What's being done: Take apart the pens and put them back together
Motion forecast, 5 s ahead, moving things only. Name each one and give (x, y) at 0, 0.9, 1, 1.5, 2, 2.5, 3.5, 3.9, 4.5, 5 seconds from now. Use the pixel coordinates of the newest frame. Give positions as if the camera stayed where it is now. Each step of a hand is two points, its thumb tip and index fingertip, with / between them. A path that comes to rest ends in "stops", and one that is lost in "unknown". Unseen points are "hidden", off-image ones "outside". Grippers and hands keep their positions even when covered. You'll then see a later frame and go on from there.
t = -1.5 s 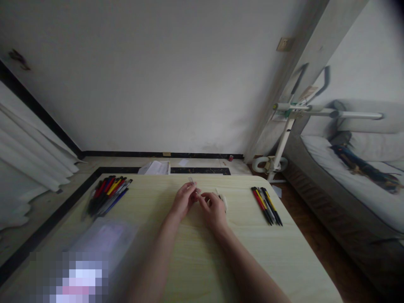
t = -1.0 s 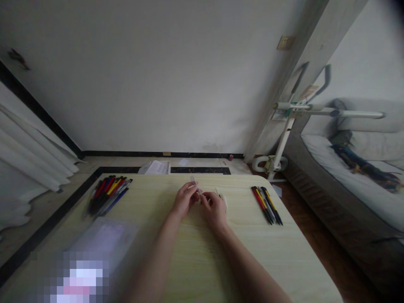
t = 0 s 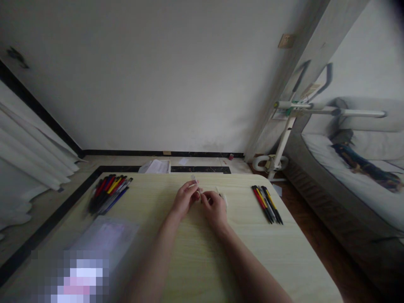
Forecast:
translucent white pen barrel: (195, 183) (195, 183) (195, 183) (193, 182) (194, 182) (195, 181) (189, 190) stops
left hand: (197, 187)/(198, 183) (197, 186)/(198, 183) (197, 186)/(198, 183) (195, 185)/(197, 183) (197, 186)/(198, 185) (199, 186)/(198, 184) (191, 196)/(190, 195) (191, 197)/(190, 198) (196, 197)/(194, 195) (193, 203)/(192, 200)

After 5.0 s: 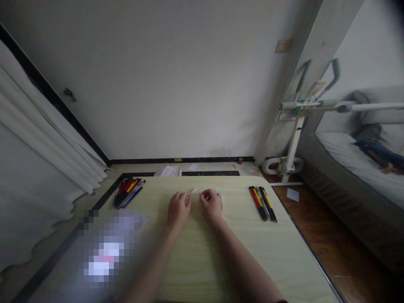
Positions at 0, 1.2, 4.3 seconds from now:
left hand: (191, 199)/(191, 197) (179, 199)/(181, 200) unknown
right hand: (203, 195)/(202, 197) (197, 200)/(198, 202) (207, 237)/(203, 236)

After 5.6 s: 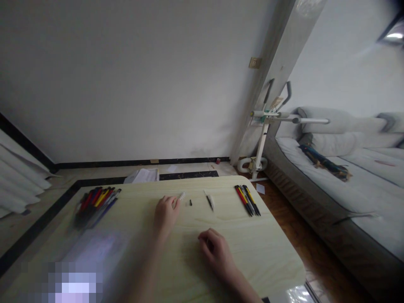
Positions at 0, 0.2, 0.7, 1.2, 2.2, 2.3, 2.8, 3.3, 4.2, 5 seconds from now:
left hand: (178, 201)/(178, 200) (182, 203)/(182, 202) (185, 205)/(188, 202) (182, 204)/(186, 199) (183, 203)/(186, 201) (184, 204)/(186, 200) (180, 200)/(182, 198) (176, 199)/(178, 193) (175, 201)/(178, 196) (173, 201)/(173, 191)
right hand: (204, 243)/(199, 242) (204, 242)/(199, 242) (200, 219)/(197, 218) (192, 203)/(192, 203) (197, 203)/(194, 204) stops

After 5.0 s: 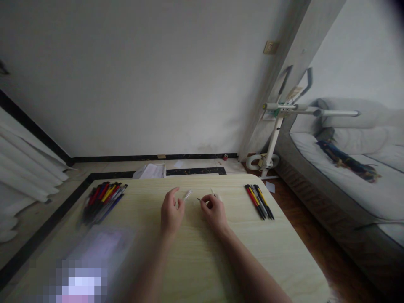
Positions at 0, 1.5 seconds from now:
left hand: (179, 200)/(179, 189) (191, 202)/(194, 198)

